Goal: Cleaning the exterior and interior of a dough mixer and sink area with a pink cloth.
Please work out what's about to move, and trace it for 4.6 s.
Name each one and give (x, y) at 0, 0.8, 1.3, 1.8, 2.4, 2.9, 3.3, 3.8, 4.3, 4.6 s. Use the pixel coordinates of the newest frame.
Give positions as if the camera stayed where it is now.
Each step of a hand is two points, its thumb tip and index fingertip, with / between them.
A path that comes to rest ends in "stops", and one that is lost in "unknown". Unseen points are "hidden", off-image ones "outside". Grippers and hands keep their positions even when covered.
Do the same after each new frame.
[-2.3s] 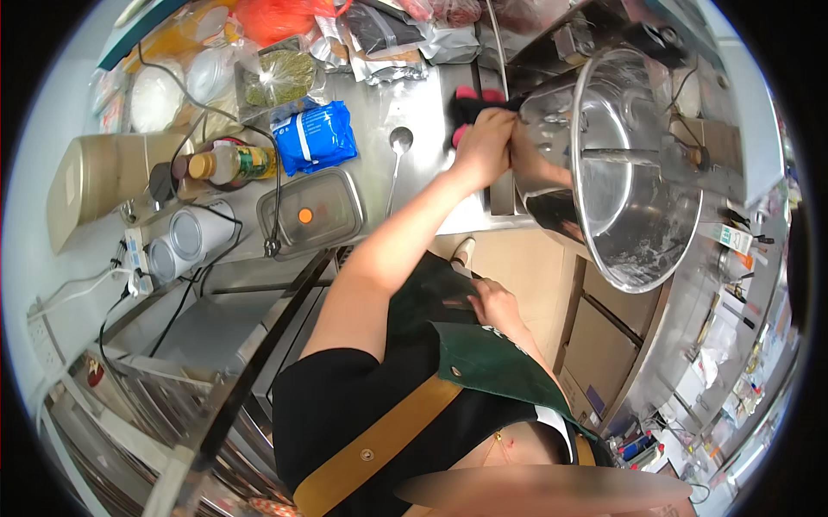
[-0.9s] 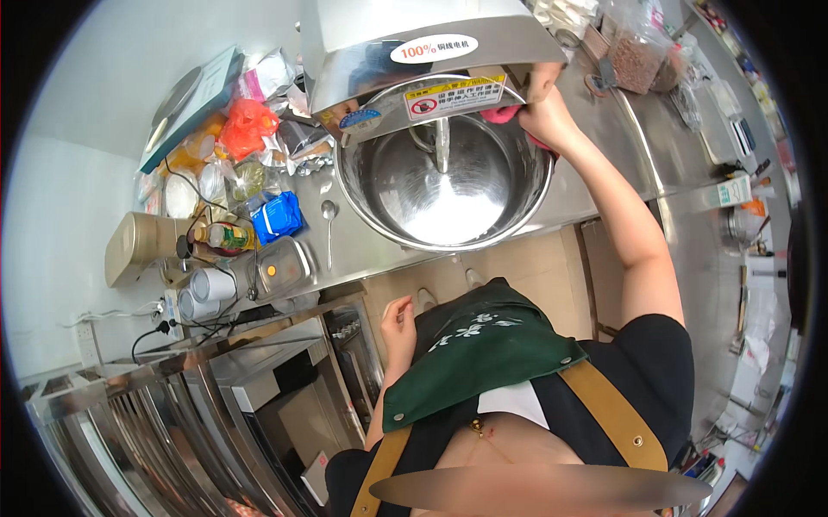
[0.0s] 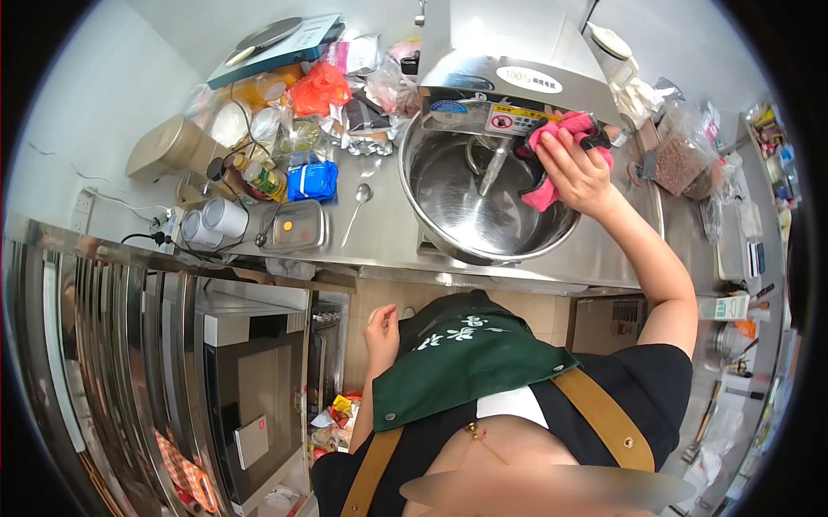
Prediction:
pink and black cloth: (559, 146) (597, 158) (549, 209) (548, 176) (551, 199) (511, 240) (519, 246) (423, 203) (425, 191) (439, 150)
left hand: (394, 313)/(395, 307) (409, 296)/(409, 290) (404, 305)/(406, 299) (393, 312)/(394, 306) (384, 318)/(386, 314) (373, 312)/(377, 307) (364, 313)/(367, 309) (372, 305)/(374, 302) (355, 308)/(359, 304) (341, 308)/(344, 304)
right hand: (556, 169)/(539, 142) (600, 178)/(590, 154) (572, 207)/(565, 196) (554, 173)/(555, 170) (563, 200)/(567, 193) (547, 284)/(516, 232) (546, 264)/(541, 243) (436, 268)/(448, 228) (416, 196)/(430, 182) (437, 108)/(449, 114)

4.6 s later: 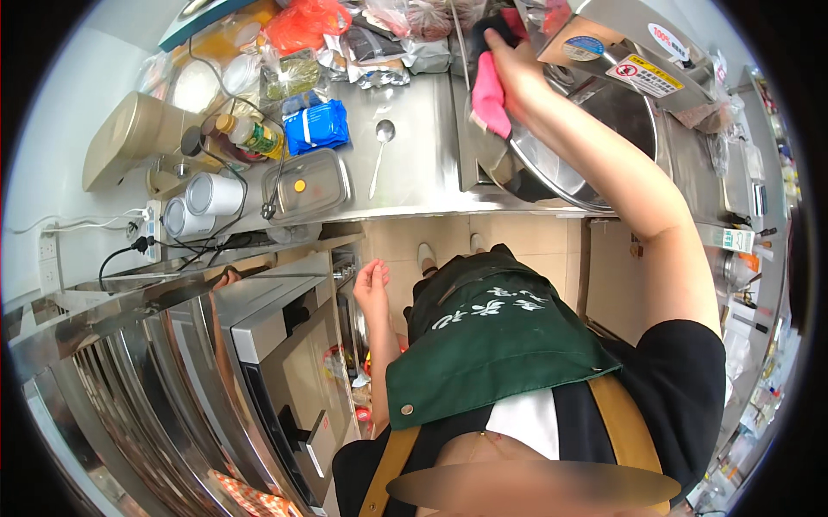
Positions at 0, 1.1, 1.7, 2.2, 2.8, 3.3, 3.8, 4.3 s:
pink and black cloth: (490, 78) (490, 62) (485, 73) (486, 93) (592, 133) (594, 123) (603, 129) (612, 135)
left hand: (377, 267)/(379, 261) (379, 289)/(379, 283) (381, 287)/(380, 281) (384, 291)/(384, 287) (393, 282)/(392, 277) (401, 297)/(401, 292) (407, 299)/(408, 294) (389, 178)/(381, 166)
right hand: (491, 31)/(498, 37) (489, 63)/(487, 55) (497, 49)/(497, 44) (498, 112)/(498, 85) (591, 182)/(585, 169) (603, 153)/(597, 143) (599, 55)/(580, 43) (614, 158)/(605, 148)

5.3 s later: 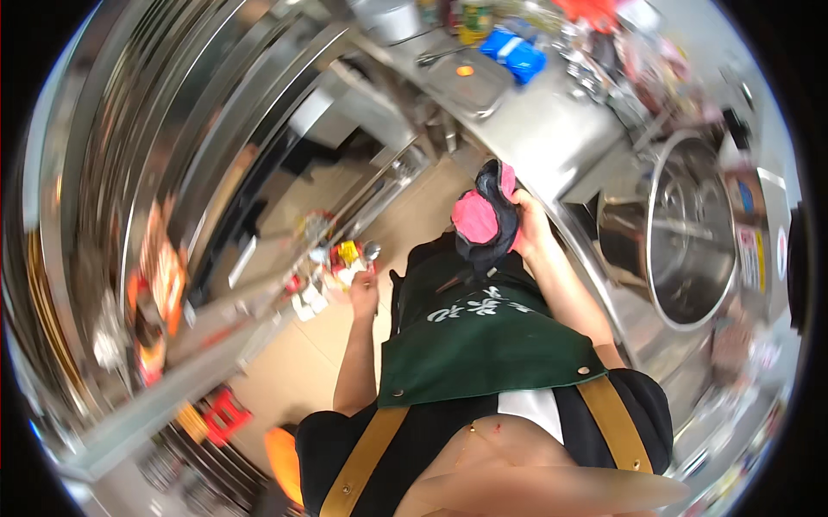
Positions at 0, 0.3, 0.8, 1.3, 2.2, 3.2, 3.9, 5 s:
pink and black cloth: (485, 217) (418, 268) (531, 103) (525, 120) hidden (312, 337) (400, 498) (391, 511)
metal spoon: (370, 266) (408, 395) (411, 417) (416, 386) (450, 410) (421, 434) (463, 401) (471, 417)
left hand: (374, 277)/(372, 276) (416, 393)/(420, 395) (418, 414)/(421, 416) (422, 386)/(421, 388) (455, 409)/(456, 409) (425, 429)/(428, 429) (459, 397)/(463, 392) (467, 414)/(470, 410)
right hand: (509, 196)/(493, 190) (422, 239)/(407, 242) (564, 103)/(552, 86) (510, 141)/(527, 118) (495, 99)/(498, 93) (309, 341)/(303, 338) (403, 494)/(404, 500) (392, 506)/(393, 508)

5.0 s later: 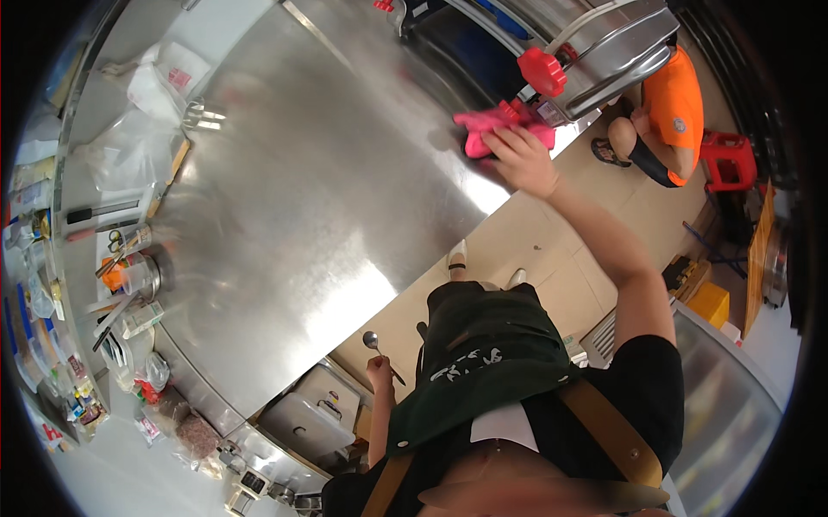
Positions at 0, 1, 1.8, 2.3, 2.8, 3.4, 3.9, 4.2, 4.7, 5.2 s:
pink and black cloth: (502, 129) (495, 112) (584, 114) (432, 138) (409, 6) (420, 21) (415, 29) (441, 26) (383, 55) (351, 183)
metal spoon: (380, 355) (381, 360) (380, 353) (386, 351) (406, 382) (399, 374) (394, 361) (389, 367) stops
left hand: (387, 358)/(384, 358) (385, 363)/(382, 363) (385, 355)/(383, 355) (392, 354)/(390, 355) (411, 381)/(409, 383) (404, 374)/(405, 376) (399, 363)/(399, 365) (396, 368)/(395, 371) stops
right hand: (501, 159)/(499, 152) (486, 137)/(484, 135) (560, 118)/(552, 107) (443, 149)/(430, 140) (382, 19)/(386, 6) (424, 23)/(435, 2) (412, 30)/(427, 6) (463, 11)/(476, 7) (391, 57)/(389, 44) (356, 205)/(344, 192)

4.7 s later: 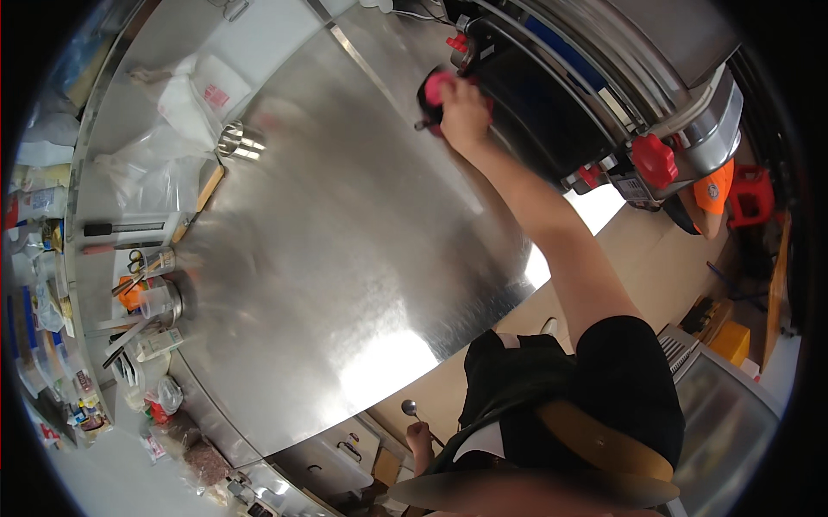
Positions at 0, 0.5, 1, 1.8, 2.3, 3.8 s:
pink and black cloth: (441, 98) (403, 235) (589, 296) (563, 223) (445, 195) (720, 338)
metal spoon: (419, 420) (419, 419) (440, 408) (431, 416) (437, 435) (746, 250)
left hand: (426, 422)/(423, 423) (424, 422)/(422, 422) (446, 412)/(442, 412) (437, 419)/(435, 418) (445, 436)/(443, 436) (743, 255)/(744, 252)
right hand: (449, 102)/(448, 87) (407, 260)/(396, 245) (590, 293)/(586, 280) (554, 234)/(557, 224) (422, 207)/(415, 203) (725, 334)/(724, 333)

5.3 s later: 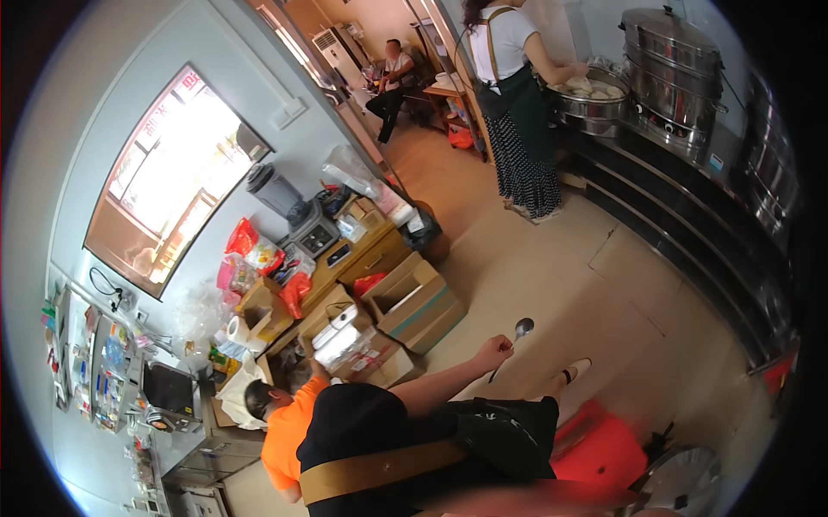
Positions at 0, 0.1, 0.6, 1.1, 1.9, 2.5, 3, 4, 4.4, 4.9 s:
pink and black cloth: hidden hidden (719, 363) (693, 461) hidden hidden hidden hidden hidden hidden
metal spoon: (512, 343) (551, 335) (615, 263) (769, 299) hidden hidden hidden hidden hidden hidden
left hand: (512, 351)/(509, 349) (550, 343)/(547, 341) (614, 269)/(612, 270) (768, 300)/(766, 298) unknown
right hand: (622, 508)/(622, 513) (636, 500)/(635, 506) (730, 359)/(736, 358) (705, 471)/(701, 480) unknown

